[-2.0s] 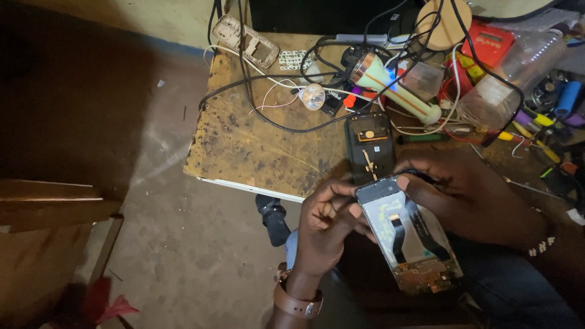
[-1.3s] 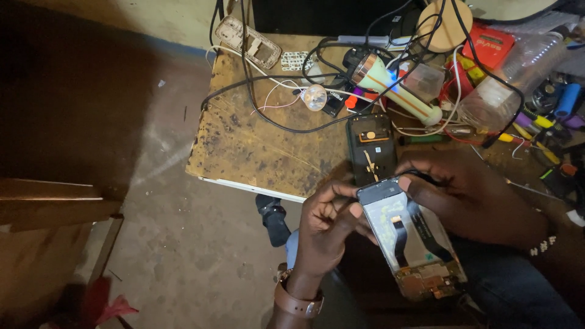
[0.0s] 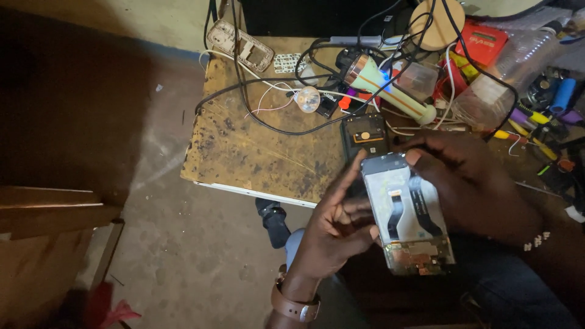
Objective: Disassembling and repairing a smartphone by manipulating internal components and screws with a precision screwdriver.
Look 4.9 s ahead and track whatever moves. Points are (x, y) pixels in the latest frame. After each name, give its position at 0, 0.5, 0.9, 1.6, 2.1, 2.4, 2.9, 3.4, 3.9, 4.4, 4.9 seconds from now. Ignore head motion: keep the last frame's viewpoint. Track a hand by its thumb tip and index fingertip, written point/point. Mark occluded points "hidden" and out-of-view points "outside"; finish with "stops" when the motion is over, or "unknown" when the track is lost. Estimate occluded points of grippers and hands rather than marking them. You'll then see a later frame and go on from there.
opened smartphone with exposed circuit board: (408, 214) (369, 232) (310, 212) (339, 203) (322, 199) (322, 198) (322, 198) (321, 199) (322, 199) (352, 219) (357, 223)
green precision screwdriver: (419, 138) (419, 138) (419, 138) (421, 137) (475, 113) (437, 150) (426, 157) (421, 160) (421, 160) (464, 157) (420, 168)
left hand: (381, 226)/(358, 155) (332, 194)/(351, 163) (273, 194)/(281, 155) (305, 180)/(318, 145) (290, 178)/(300, 144) (288, 177)/(299, 144) (288, 176)/(301, 144) (289, 177)/(300, 144) (289, 176)/(301, 145) (303, 185)/(353, 156) (315, 185)/(366, 163)
right hand: (408, 156)/(393, 158) (386, 177)/(365, 179) (503, 139)/(509, 142) (435, 148)/(425, 135) (451, 125)/(475, 97) (419, 167)/(423, 150) (411, 171)/(414, 158) (405, 175)/(408, 164) (406, 174)/(410, 162) (461, 157)/(466, 148) (431, 168)/(427, 161)

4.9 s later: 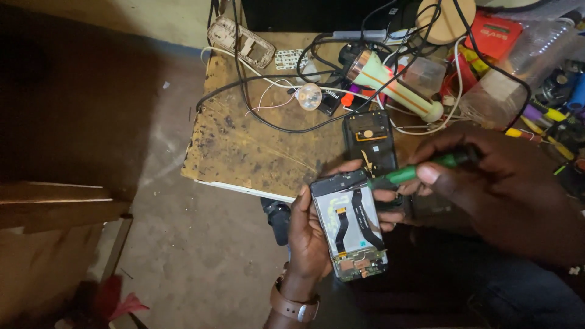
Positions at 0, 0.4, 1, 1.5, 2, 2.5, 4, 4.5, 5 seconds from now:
green precision screwdriver: (413, 171) (407, 172) (403, 172) (401, 173) (401, 186) (387, 203) (383, 192) (381, 196) (386, 192)
left hand: (306, 187)/(360, 164) (306, 186)/(361, 163) (307, 186)/(361, 163) (307, 185)/(360, 162) (306, 184)/(356, 158) (308, 182)/(343, 150) (309, 182)/(336, 152) stops
right hand: (426, 171)/(422, 163) (420, 173)/(416, 160) (416, 174)/(415, 160) (416, 174)/(414, 162) (412, 201)/(407, 175) (385, 220)/(367, 187) (381, 191)/(366, 189) (375, 205)/(361, 195) (371, 198)/(369, 184)

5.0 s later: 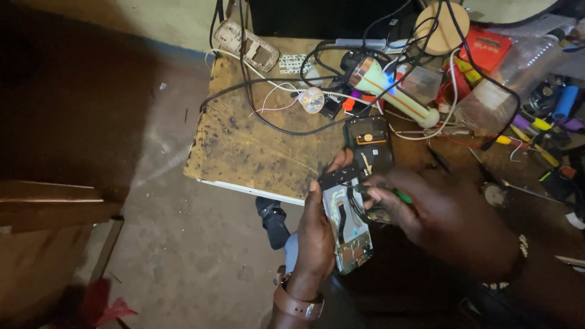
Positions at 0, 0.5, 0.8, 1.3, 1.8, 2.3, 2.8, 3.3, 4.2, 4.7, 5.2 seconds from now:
opened smartphone with exposed circuit board: (346, 219) (346, 220) (345, 219) (348, 220) (347, 220) (319, 206) (334, 211) (336, 215) (361, 238) stops
green precision screwdriver: (388, 194) (389, 192) (388, 192) (394, 192) (387, 199) (419, 169) (422, 169) (427, 165) (394, 184) (385, 185) (384, 186)
left hand: (313, 183)/(341, 156) (315, 184)/(342, 156) (313, 183)/(342, 155) (318, 184)/(347, 156) (314, 180)/(346, 155) (279, 175)/(308, 142) (285, 192)/(307, 144) (285, 183)/(324, 151) (321, 191)/(369, 172) (320, 190)/(369, 170) (322, 190)/(368, 167)
right hand: (375, 199)/(372, 186) (386, 200)/(375, 185) (378, 209)/(365, 175) (374, 193)/(376, 191) (380, 209)/(369, 196) (415, 180)/(428, 188) (420, 177)/(415, 168) (435, 162)/(422, 161) (408, 181)/(380, 180) (401, 184)/(375, 184) (402, 186)/(386, 175)

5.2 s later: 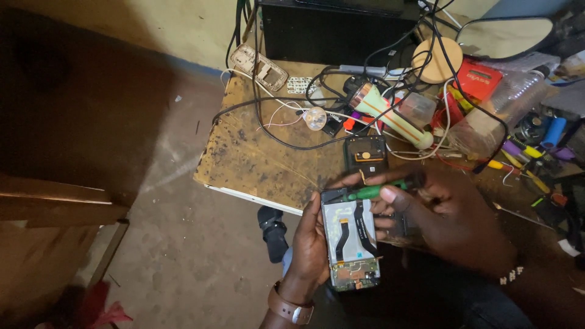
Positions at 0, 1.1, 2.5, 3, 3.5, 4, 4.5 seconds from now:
opened smartphone with exposed circuit board: (350, 239) (343, 231) (338, 223) (336, 225) (340, 231) (343, 231) (345, 232)
green precision screwdriver: (372, 191) (377, 209) (350, 203) (360, 208) (356, 210) hidden hidden
left hand: (318, 194)/(361, 176) (316, 189)/(325, 156) (310, 187)/(323, 151) (307, 187)/(324, 150) (312, 190)/(332, 155) (315, 191)/(340, 158) (316, 191)/(341, 157)
right hand: (387, 192)/(374, 182) (364, 221)/(360, 193) (358, 209)/(356, 204) (365, 222)/(344, 197) (343, 225)/(334, 192) (356, 227)/(338, 203) (363, 232)/(339, 215)

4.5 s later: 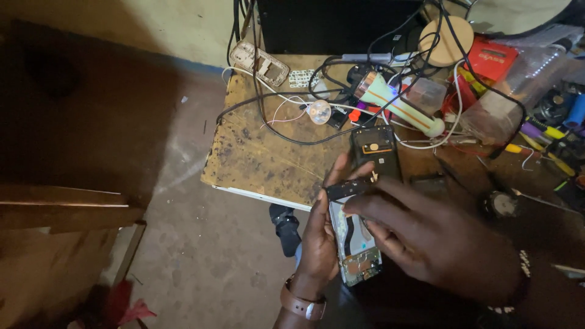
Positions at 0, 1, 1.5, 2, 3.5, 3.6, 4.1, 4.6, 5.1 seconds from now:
opened smartphone with exposed circuit board: (354, 231) (353, 235) (336, 216) (335, 216) (362, 239) (362, 238) (362, 238) (361, 238) (355, 231)
green precision screwdriver: hidden hidden (445, 170) (428, 178) (417, 188) (416, 187) (413, 188) (412, 187) (408, 202)
left hand: (322, 191)/(346, 154) (326, 190)/(344, 158) (298, 186)/(309, 151) (296, 189)/(317, 158) (321, 194)/(369, 180) (321, 194)/(369, 180) (322, 195)/(369, 179) (321, 194)/(368, 179) (323, 194)/(360, 170)
right hand: (372, 231)/(346, 216) (366, 222)/(347, 210) (440, 182)/(428, 168) (422, 191)/(405, 183) (408, 197)/(392, 180) (407, 198)/(391, 180) (404, 198)/(389, 180) (403, 196)/(386, 178) (396, 215)/(379, 192)

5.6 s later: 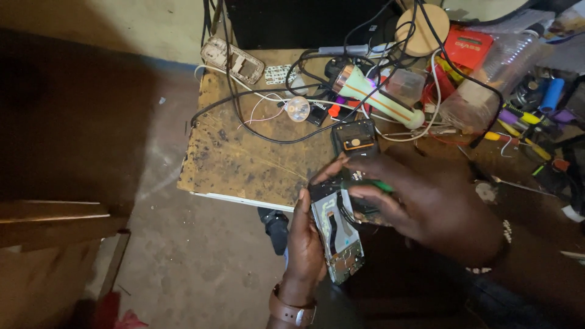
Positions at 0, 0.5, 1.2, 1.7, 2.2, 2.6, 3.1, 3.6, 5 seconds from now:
opened smartphone with exposed circuit board: (336, 231) (337, 232) (336, 232) (338, 233) (338, 234) (339, 234) (339, 234) (318, 227) (317, 222)
green precision screwdriver: (379, 186) (373, 188) (370, 188) (377, 185) (372, 191) (375, 185) (358, 192) (353, 182) (392, 168)
left hand: (303, 190)/(339, 165) (304, 190)/(341, 164) (304, 189)/(339, 165) (306, 191)/(343, 167) (308, 191)/(337, 167) (307, 193)/(338, 168) (305, 189)/(339, 161) (279, 187)/(313, 156) (270, 192)/(303, 161)
right hand: (356, 197)/(348, 166) (355, 198)/(342, 165) (357, 209)/(331, 174) (360, 188)/(338, 172) (355, 207)/(330, 177) (354, 194)/(350, 156) (351, 204)/(332, 182) (348, 194)/(338, 166) (383, 179)/(375, 172)

